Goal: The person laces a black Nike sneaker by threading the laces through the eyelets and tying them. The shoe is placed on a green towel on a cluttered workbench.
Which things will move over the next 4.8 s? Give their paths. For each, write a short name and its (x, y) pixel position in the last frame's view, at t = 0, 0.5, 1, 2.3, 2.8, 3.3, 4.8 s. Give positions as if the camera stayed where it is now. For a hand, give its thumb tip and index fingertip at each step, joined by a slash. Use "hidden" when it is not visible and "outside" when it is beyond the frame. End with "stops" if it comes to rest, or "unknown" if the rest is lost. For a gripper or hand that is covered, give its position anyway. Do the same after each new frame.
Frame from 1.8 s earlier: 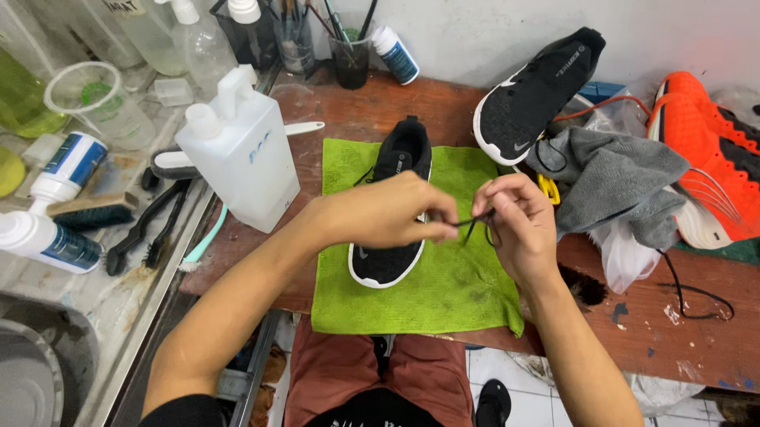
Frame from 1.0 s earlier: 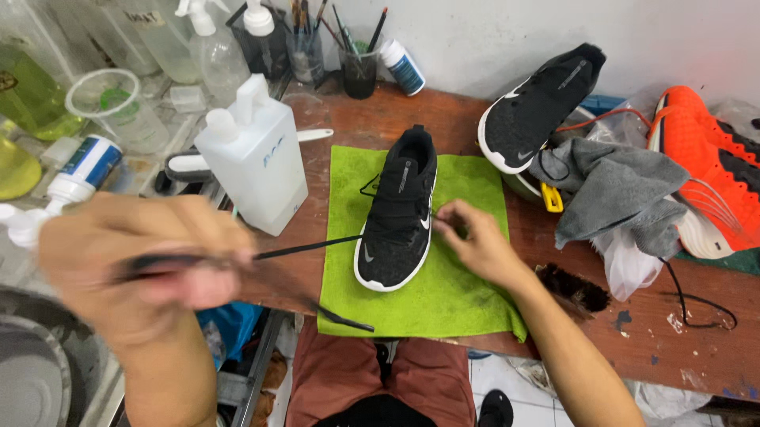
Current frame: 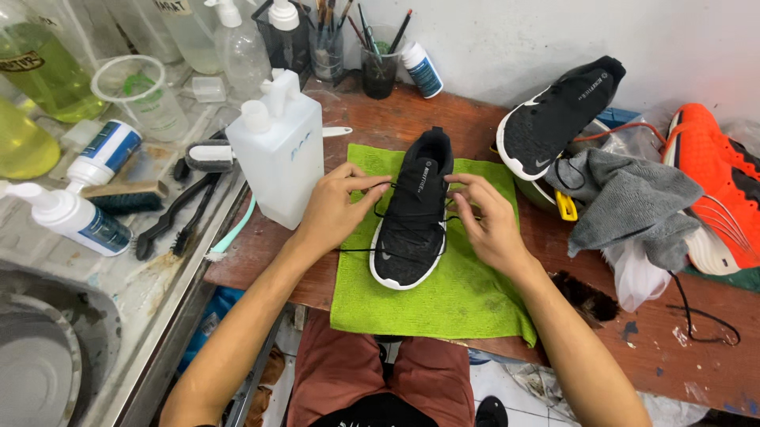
black shoelace: (410, 213) (405, 215) (403, 214) (394, 215) (393, 215) (394, 215) (402, 214)
left hand: (381, 188)/(388, 176) (380, 208)/(391, 171) (392, 208)/(409, 193) (378, 209)/(386, 202) (384, 208)/(391, 201) (387, 206)/(392, 200) (398, 214)/(398, 206)
right hand: (456, 197)/(453, 205) (426, 211)/(431, 193) (412, 204)/(414, 199) (406, 209)/(405, 198) stops

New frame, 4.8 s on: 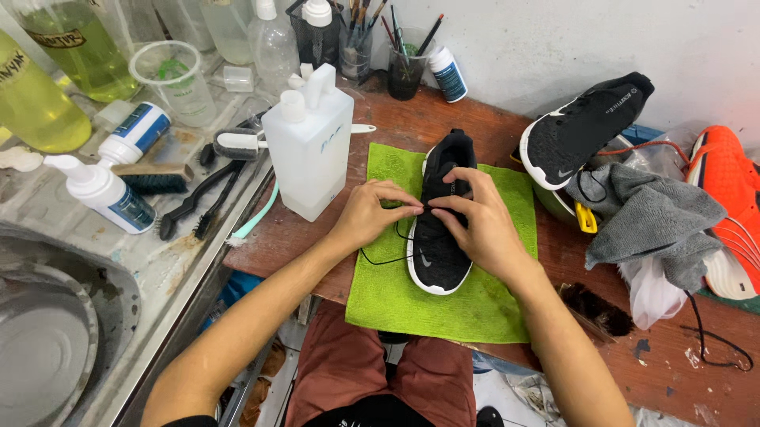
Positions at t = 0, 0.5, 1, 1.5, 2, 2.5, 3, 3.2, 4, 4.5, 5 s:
black shoelace: (425, 213) (435, 218) (489, 203) (438, 217) (473, 209) (453, 220) (456, 218) (456, 217) (485, 223) (480, 218) (466, 216)
left hand: (421, 213)/(422, 205) (422, 188)/(440, 166) (452, 181)/(443, 181) (445, 176)/(439, 174) (446, 172)/(463, 149) (446, 173)/(470, 157) (448, 174)/(472, 162) (449, 175)/(473, 165) (455, 205)/(459, 196) (460, 199)/(457, 196) (454, 204)/(451, 196)
right hand: (434, 208)/(432, 202) (441, 205)/(441, 201) outside (449, 216)/(456, 214) (676, 171)/(649, 194) (474, 205)/(475, 200) (471, 209)/(472, 202) (480, 190)/(484, 185) (550, 187)/(530, 178) (487, 203)/(491, 194) (471, 215)/(465, 207)

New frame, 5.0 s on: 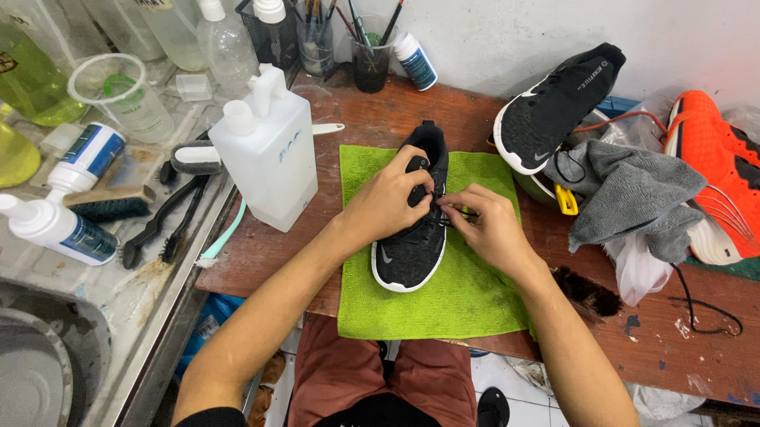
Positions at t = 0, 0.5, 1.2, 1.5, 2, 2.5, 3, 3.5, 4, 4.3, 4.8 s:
left hand: (429, 200)/(425, 193) (431, 193)/(430, 189) (431, 195)/(432, 191) (430, 195)/(431, 191) (431, 196)/(431, 192) (430, 195)/(431, 192) (429, 196)/(432, 191) (428, 198)/(429, 194) (425, 198)/(424, 193) (427, 196)/(425, 193) (429, 163)/(426, 161)
right hand: (447, 210)/(440, 202) (455, 206)/(454, 197) (443, 212)/(449, 213) (451, 203)/(452, 199) (446, 218)/(444, 207) (446, 228)/(442, 218) (451, 195)/(445, 188) (446, 197)/(442, 187) (444, 196)/(440, 186) stops

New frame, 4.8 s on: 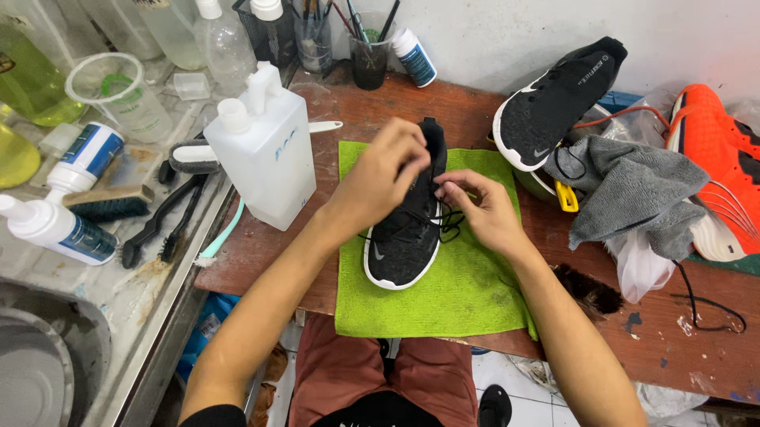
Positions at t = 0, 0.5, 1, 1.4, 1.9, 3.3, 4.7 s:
black shoelace: (435, 213) (454, 193) (443, 203) (441, 199) (475, 194) (454, 221) (430, 212)
left hand: (426, 161)/(423, 158) (438, 222)/(445, 143) (413, 224)/(400, 157) (386, 230)/(389, 224) (446, 205)/(465, 187) (464, 253)/(480, 206) (368, 153)/(375, 135)
right hand: (444, 188)/(436, 178) (550, 141)/(536, 132) (448, 219)/(446, 200) (478, 179)/(480, 184) (548, 177)/(533, 194) (482, 249)/(492, 257) (511, 300)/(518, 300)

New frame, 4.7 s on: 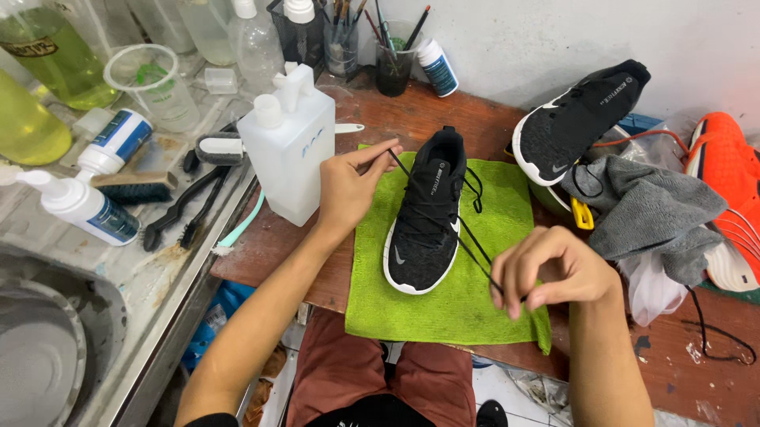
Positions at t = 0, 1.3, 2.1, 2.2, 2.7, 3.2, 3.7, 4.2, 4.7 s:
black shoelace: (449, 217) (432, 231) (422, 218) (419, 214) (475, 186) (485, 189) (462, 194) (457, 202) (452, 199)
left hand: (390, 155)/(399, 138) (401, 186)/(400, 182) (407, 192)/(408, 180) (406, 193)/(407, 182) (408, 198)/(412, 176) (411, 204)/(427, 167) (449, 186)/(458, 169) (445, 186)/(447, 182) (442, 186)/(447, 183)
right hand: (528, 307)/(533, 308) (458, 237)/(452, 235) (411, 194)/(412, 194) (420, 187)/(421, 187) (734, 142)/(712, 160) outside (474, 177)/(473, 170) (463, 193)/(464, 186) (464, 190)/(464, 185)

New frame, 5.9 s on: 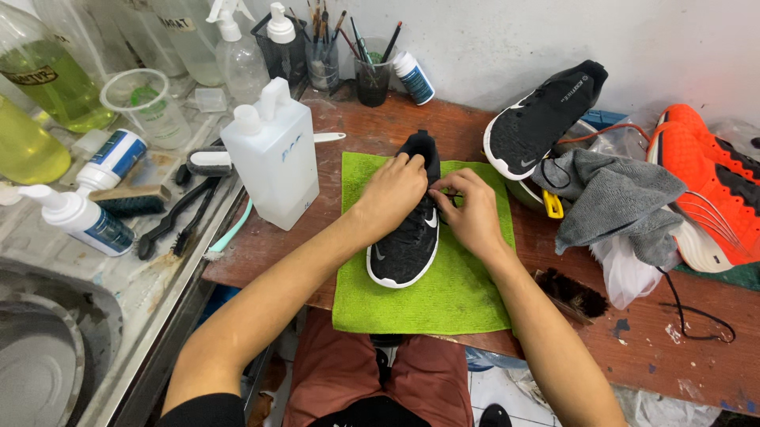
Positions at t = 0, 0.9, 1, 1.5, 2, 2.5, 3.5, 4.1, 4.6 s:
black shoelace: (430, 199) (428, 199) (430, 200) (428, 200) (425, 200) (419, 189) (425, 207) (425, 208) (430, 219)
left hand: (418, 180)/(417, 181) (416, 188)/(411, 183) (420, 190)/(411, 183) (427, 180)/(428, 176) (414, 151)/(415, 143) (425, 58)/(428, 56) (437, 165)/(431, 160) (434, 153)/(432, 147) (412, 180)/(422, 158)
right hand: (432, 192)/(433, 188) (433, 192)/(434, 182) (435, 190)/(437, 187) (433, 187)/(430, 153) (440, 187)/(429, 161) (448, 191)/(431, 166) (427, 210)/(438, 164) (433, 210)/(441, 198) (435, 216)/(438, 212)

